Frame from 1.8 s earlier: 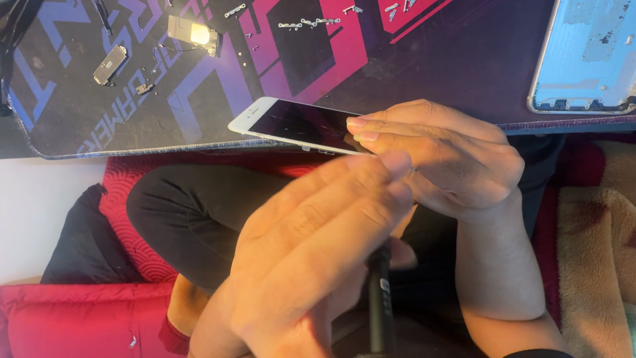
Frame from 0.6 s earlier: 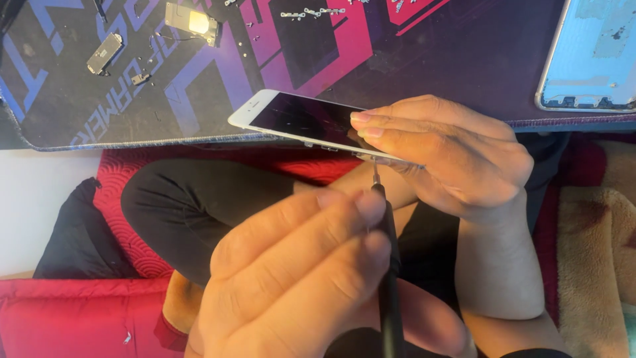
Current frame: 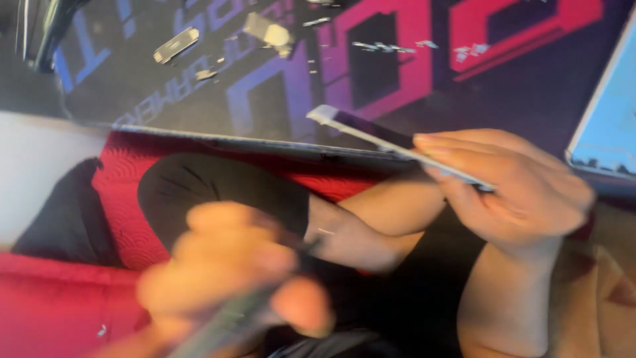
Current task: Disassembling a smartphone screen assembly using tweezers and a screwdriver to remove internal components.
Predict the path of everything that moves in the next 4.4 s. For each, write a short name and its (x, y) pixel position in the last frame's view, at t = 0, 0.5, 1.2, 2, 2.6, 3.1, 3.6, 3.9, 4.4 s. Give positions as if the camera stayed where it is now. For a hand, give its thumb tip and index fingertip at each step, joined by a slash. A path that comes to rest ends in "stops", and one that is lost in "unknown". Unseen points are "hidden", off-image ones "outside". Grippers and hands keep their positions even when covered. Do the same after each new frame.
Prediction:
white smartphone screen assembly: (399, 145) (436, 150) (441, 194) (435, 188) (411, 119) (418, 114) (423, 116) (418, 118) (417, 119)
dark precision screwdriver: (243, 308) (221, 168) (270, 50) (269, 52) (352, 166) (359, 167) (357, 169) (357, 170) (352, 171)
left hand: (307, 296)/(118, 330) (252, 141)/(235, 126) (253, 12)/outside (253, 8)/outside (409, 166)/(395, 145) (402, 170)/(390, 150) (404, 170)/(388, 151) (406, 172)/(391, 154) (396, 167)/(386, 159)
right hand: (432, 145)/(430, 139) (441, 145)/(480, 148) (485, 209)/(472, 191) (468, 209)/(473, 188) (456, 148)/(444, 114) (449, 163)/(443, 133) (443, 163)/(445, 139) (444, 165)/(445, 145) (444, 162)/(446, 148)

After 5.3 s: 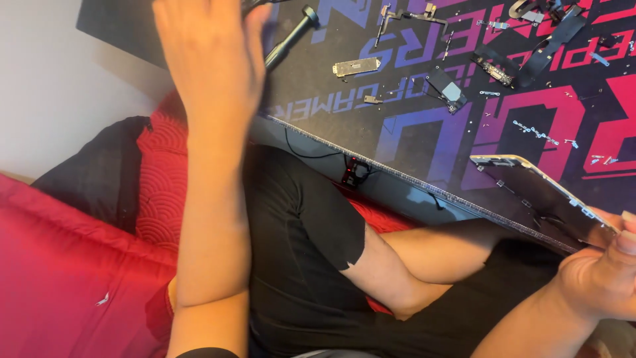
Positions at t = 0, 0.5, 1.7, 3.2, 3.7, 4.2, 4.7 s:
white smartphone screen assembly: (552, 199) (542, 206) (563, 202) (531, 208) (551, 218) (553, 218) (541, 213)
dark precision screwdriver: (248, 4) (319, 6) outside hidden hidden outside (433, 107)
left hand: (262, 1)/outside (290, 28)/(277, 32) outside unknown
right hand: (635, 229)/(627, 230) (623, 235)/(618, 221) (627, 232)/(602, 221) (597, 268)/(597, 249) (587, 241)/(600, 244) (589, 234)/(607, 250) (573, 215)/(574, 224)

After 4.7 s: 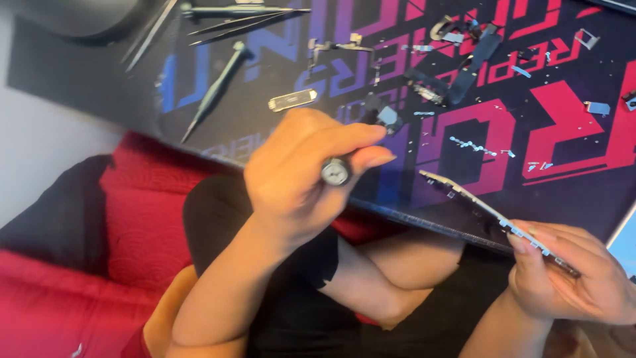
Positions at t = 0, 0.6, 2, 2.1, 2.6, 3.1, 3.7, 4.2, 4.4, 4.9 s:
white smartphone screen assembly: (499, 220) (510, 208) (494, 265) (494, 264) (487, 260) (585, 306) (607, 239) (586, 213) (582, 218) (578, 225)
dark precision screwdriver: (343, 161) (297, 152) (342, 102) (345, 104) (405, 123) (405, 102) (383, 182) (416, 210) stops
left hand: (385, 155)/(379, 131) (243, 128)/(299, 135) (373, 84)/(369, 74) (378, 85)/(375, 73) (432, 95)/(437, 83) (394, 79)/(432, 73) (413, 180)/(410, 165) (448, 218)/(445, 192) (455, 222)/(444, 190) (456, 203)/(440, 190)
right hand: (527, 220)/(529, 228) (530, 213)/(552, 218) (537, 288)/(549, 283) (534, 293)/(545, 282) (531, 305)/(525, 261) (548, 279)/(556, 299) (605, 255)/(613, 231) (582, 224)/(590, 200) (581, 221)/(572, 204) (584, 231)/(577, 209)

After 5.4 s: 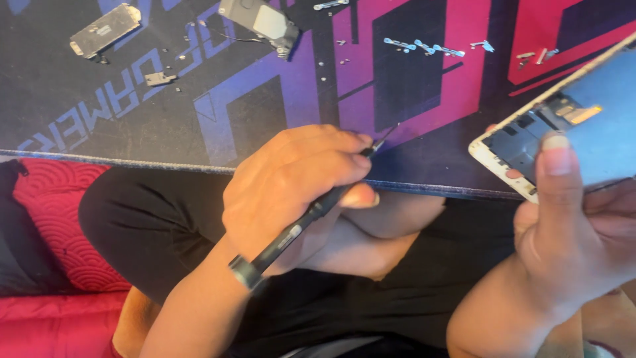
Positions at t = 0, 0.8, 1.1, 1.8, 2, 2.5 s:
white smartphone screen assembly: (596, 119) (602, 113) (602, 119) (604, 117) (604, 112) (608, 126)
dark precision screwdriver: (320, 206) (445, 246) (453, 240) (456, 246) (456, 231) (524, 232)
left hand: (366, 190)/(362, 166) (514, 242)/(472, 200) (518, 233)/(479, 197) (517, 219)/(476, 193) (507, 200)/(503, 185) (540, 251)/(562, 309)
right hand: (562, 133)/(594, 124) (532, 138)/(552, 225) (538, 140)/(547, 169) (539, 137)/(557, 142) (534, 127)/(553, 131) (539, 125)/outside

